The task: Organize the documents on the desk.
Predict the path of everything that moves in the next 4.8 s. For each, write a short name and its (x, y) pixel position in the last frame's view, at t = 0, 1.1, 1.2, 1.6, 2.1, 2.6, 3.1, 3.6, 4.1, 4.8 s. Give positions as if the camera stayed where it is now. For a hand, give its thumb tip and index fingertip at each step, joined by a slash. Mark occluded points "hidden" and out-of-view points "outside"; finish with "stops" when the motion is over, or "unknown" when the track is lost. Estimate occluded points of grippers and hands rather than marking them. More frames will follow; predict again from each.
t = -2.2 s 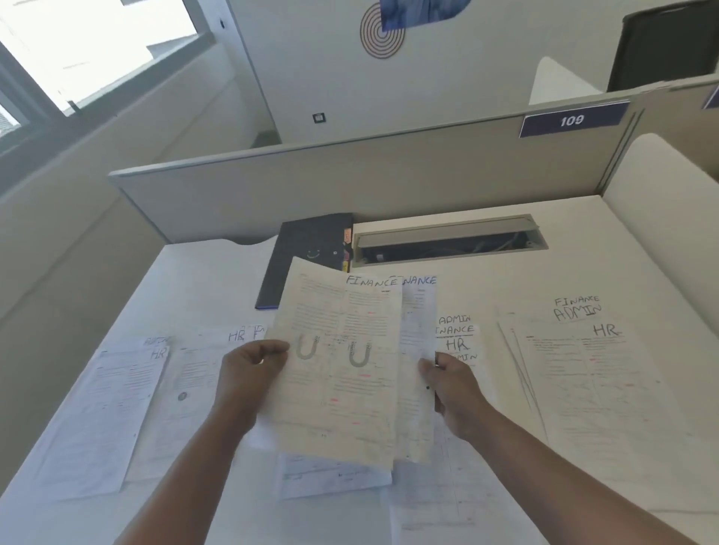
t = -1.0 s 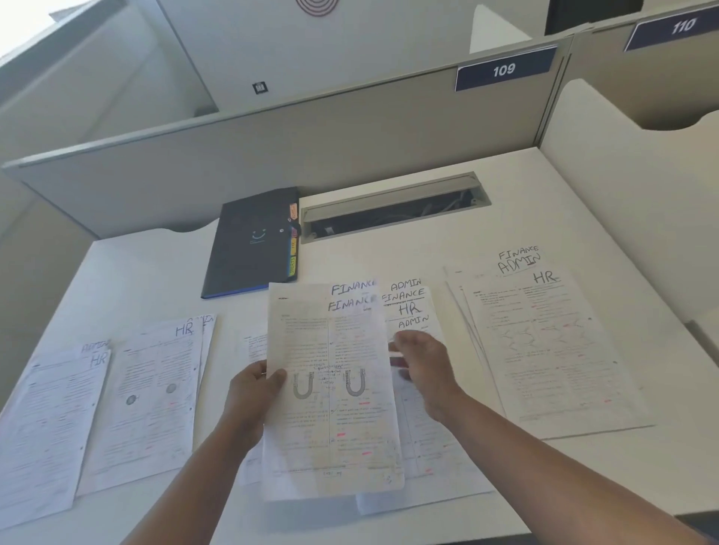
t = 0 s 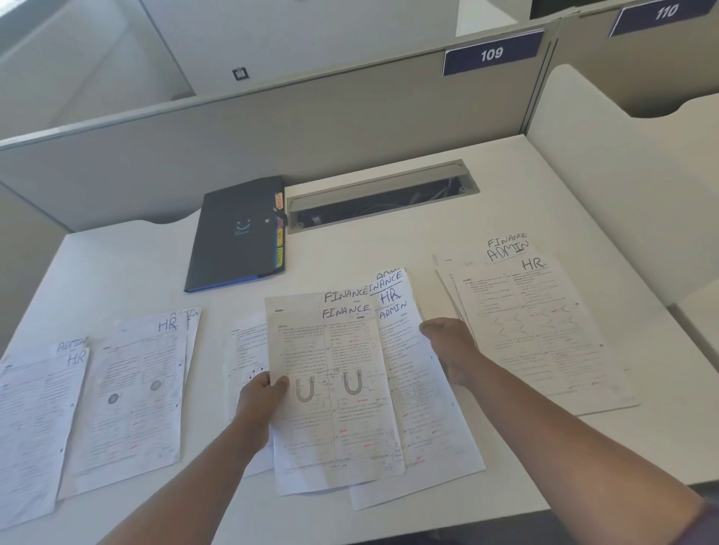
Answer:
bunch of papers labeled FINANCE: (333, 393) (333, 391) (333, 389) (320, 381) (273, 353) (272, 343) (320, 358) (396, 349) (420, 337) (430, 343)
FINANCE sheet with dark banners: (395, 283) (430, 288) (430, 286) (411, 266) (397, 314) (370, 346) (402, 420) hidden hidden hidden
left hand: (283, 382)/(289, 379) (283, 383)/(290, 379) (282, 383)/(289, 378) (271, 378)/(277, 373) (219, 342)/(229, 339) (215, 332)/(226, 328) (265, 329)/(277, 328) (329, 326)/(337, 324) (387, 340)/(386, 331) (397, 342)/(399, 334)
right hand: (421, 327)/(418, 328) (459, 284)/(451, 293) (460, 279)/(451, 286) (467, 256)/(460, 251) (469, 291)/(464, 282) (392, 327)/(394, 321) (381, 346)/(380, 341) (445, 323)/(436, 324) (485, 297)/(487, 298) (561, 288)/(582, 289)

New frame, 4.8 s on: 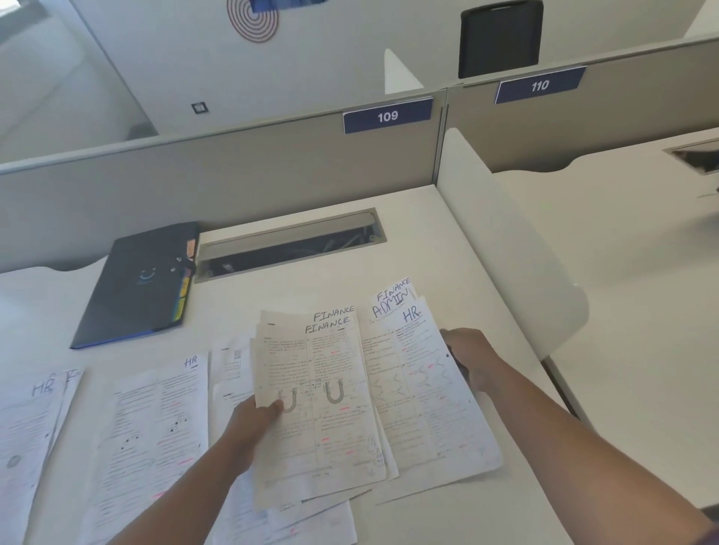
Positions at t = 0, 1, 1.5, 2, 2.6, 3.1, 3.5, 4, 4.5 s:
bunch of papers labeled FINANCE: (317, 402) (314, 395) (284, 357) (295, 354) (298, 363) (295, 359) (291, 376) (296, 354) (291, 355)
FINANCE sheet with dark banners: hidden hidden hidden hidden (191, 307) (186, 309) (192, 268) (210, 236) hidden
FINANCE sheet with gray header and pink marks: (395, 290) (438, 281) (393, 276) (319, 364) (316, 376) (321, 374) (315, 386) (314, 365) (299, 352)
left hand: (281, 404)/(284, 395) (281, 394)/(285, 384) (256, 369)/(253, 351) (259, 373)/(261, 346) (224, 337)/(236, 341) (179, 321)/(201, 317) (162, 310)/(201, 305) (241, 361)/(244, 350) (244, 369)/(243, 351)
right hand: (441, 344)/(455, 347) (478, 274)/(473, 272) (435, 256)/(428, 258) (356, 329)/(353, 321) (353, 340)/(343, 333) (357, 339)/(345, 334) (348, 350)/(338, 344) (350, 332)/(342, 321) (339, 350)/(333, 332)

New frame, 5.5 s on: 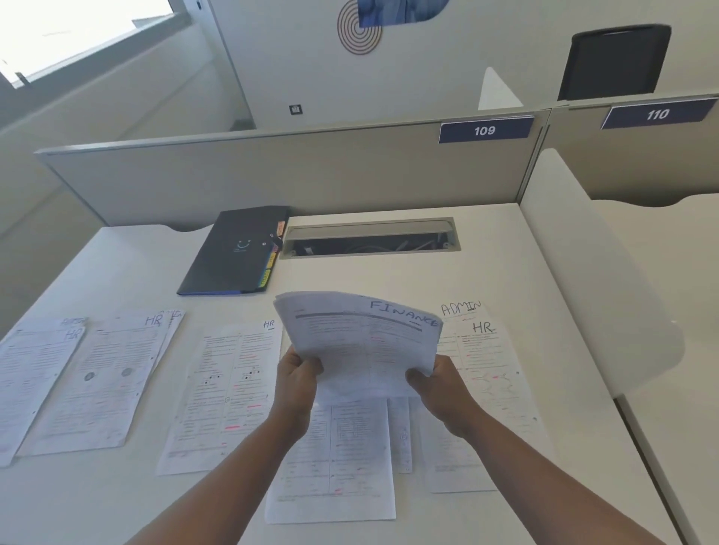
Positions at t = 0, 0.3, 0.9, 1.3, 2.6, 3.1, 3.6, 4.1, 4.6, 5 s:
bunch of papers labeled FINANCE: (361, 346) (350, 349) (261, 329) (177, 324) (188, 372) (187, 369) (181, 358) (202, 300) (164, 305) (179, 336)
FINANCE sheet with gray header and pink marks: (361, 346) (350, 349) (261, 329) (177, 324) (188, 372) (187, 369) (181, 358) (202, 300) (164, 305) (179, 336)
left hand: (317, 369)/(327, 355) (311, 375)/(320, 359) (224, 357)/(234, 343) (151, 366)/(154, 344) (128, 380)/(130, 371) (132, 381)/(142, 379) (132, 361)/(136, 357) (134, 328)/(151, 329) (134, 339)/(140, 329) (131, 352)/(135, 344)
right hand: (414, 375)/(395, 370) (405, 382)/(400, 382) (327, 350)/(325, 336) (209, 381)/(217, 359) (243, 398)/(246, 377) (241, 407)/(235, 383) (232, 387)/(227, 376) (226, 357)/(225, 342) (216, 359)/(225, 337) (203, 364)/(205, 346)

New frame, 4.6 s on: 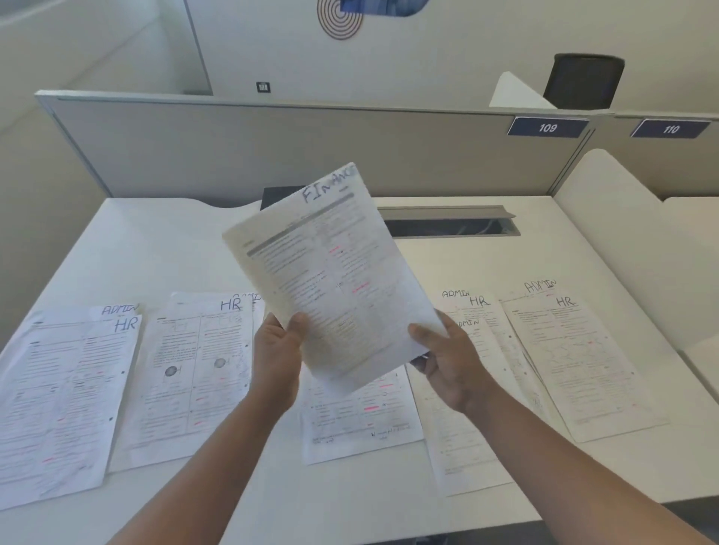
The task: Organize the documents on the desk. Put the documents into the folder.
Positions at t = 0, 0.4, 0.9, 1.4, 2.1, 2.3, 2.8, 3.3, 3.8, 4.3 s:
bunch of papers labeled FINANCE: (335, 279) (361, 311) (350, 335) (354, 331) (379, 286) (394, 258) (401, 253) (391, 250) (385, 229) (387, 233)
FINANCE sheet with gray header and pink marks: (335, 279) (361, 311) (350, 335) (354, 331) (379, 286) (394, 258) (401, 253) (391, 250) (385, 229) (387, 233)
black folder with smiley logo: (279, 196) (279, 196) (279, 196) (279, 196) (279, 196) (279, 196) (279, 196) (279, 196) (279, 196) (310, 166)
left hand: (301, 316)/(309, 305) (303, 330)/(317, 320) (302, 359)/(310, 347) (307, 356)/(316, 342) (333, 302)/(331, 307) (320, 291)/(323, 292) (329, 278)/(314, 255) (330, 268)/(309, 250) (328, 263)/(308, 251) (306, 245)/(308, 253)
right hand: (407, 332)/(404, 310) (392, 338)/(384, 320) (383, 361)/(373, 345) (382, 363)/(375, 343) (405, 303)/(399, 295) (413, 278)/(408, 271) (416, 271)/(414, 263) (407, 267)/(404, 259) (397, 248)/(394, 242) (398, 250)/(395, 244)

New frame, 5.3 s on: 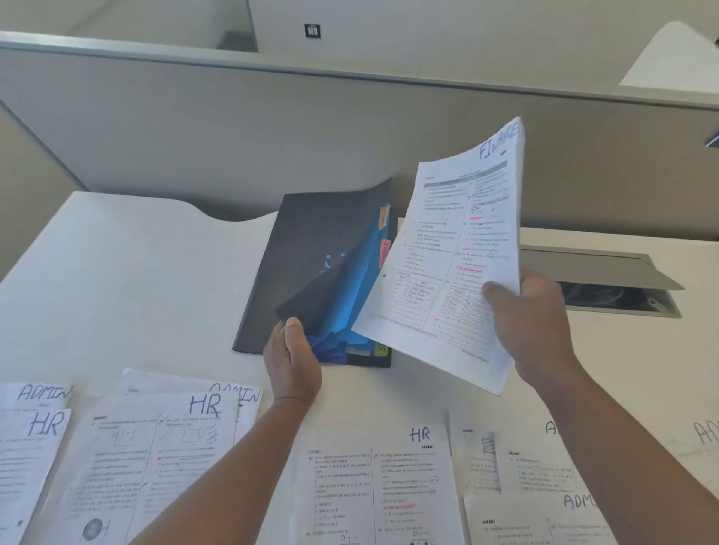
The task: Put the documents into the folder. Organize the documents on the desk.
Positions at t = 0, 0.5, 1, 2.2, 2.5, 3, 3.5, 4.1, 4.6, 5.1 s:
bunch of papers labeled FINANCE: (452, 261) (409, 274) (393, 273) hidden hidden hidden hidden hidden hidden hidden
FINANCE sheet with gray header and pink marks: (452, 261) (409, 274) (393, 273) hidden hidden hidden hidden hidden hidden hidden
HR sheet with text and tables: (22, 472) (22, 472) (22, 472) (22, 472) (22, 472) (22, 472) (22, 472) (22, 472) (22, 472) (47, 498)
left hand: (290, 327)/(303, 348) (288, 327)/(299, 350) (293, 325)/(303, 346) (306, 327)/(316, 346) (322, 324)/(337, 348) (380, 361)/(350, 324) (295, 538)/(292, 495) outside outside outside
right hand: (492, 287)/(477, 288) (449, 287)/(437, 287) (402, 277)/(397, 271) (362, 295)/(350, 296) (376, 296)/(367, 294) (426, 388)/(419, 378) outside/(438, 523) outside outside outside

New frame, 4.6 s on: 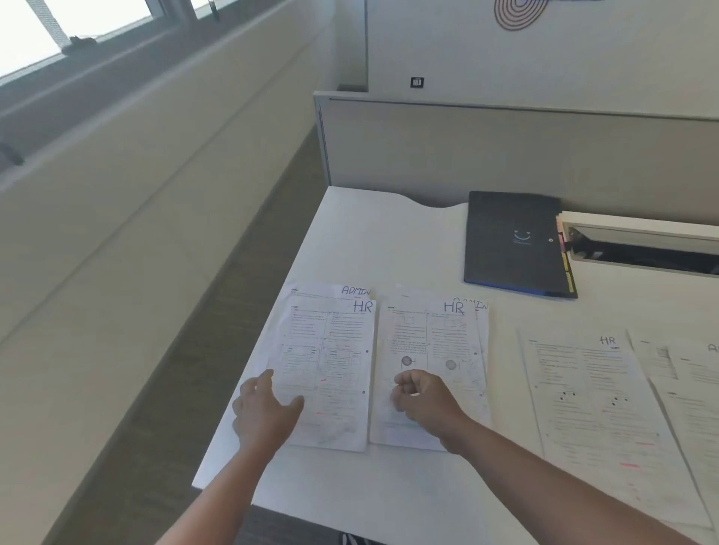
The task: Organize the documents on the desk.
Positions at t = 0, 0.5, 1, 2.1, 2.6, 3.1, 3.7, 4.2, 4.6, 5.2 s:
HR sheet with text and tables: (324, 369) (324, 370) (350, 369) (381, 380) (374, 370) (371, 344) (485, 325) (546, 285) (563, 288) (578, 368)
HR sheet with two circle diagrams: (429, 362) (429, 362) (429, 362) (448, 377) (462, 368) (543, 347) (628, 410) (674, 430) (629, 381) (638, 383)
left hand: (300, 397)/(268, 371) (301, 412)/(259, 372) (313, 376)/(306, 368) (342, 373)/(344, 370) (333, 366)/(339, 367) (335, 343)/(344, 345) (562, 397)/(578, 400) (670, 417)/(677, 419) (622, 376)/(615, 368) (625, 388)/(636, 384)
right hand: (394, 393)/(394, 385) (362, 404)/(361, 397) (402, 399)/(393, 397) (451, 399)/(479, 391) (510, 387)/(512, 401) (610, 390)/(597, 395) outside outside outside/(713, 418) (700, 437)/(688, 408)

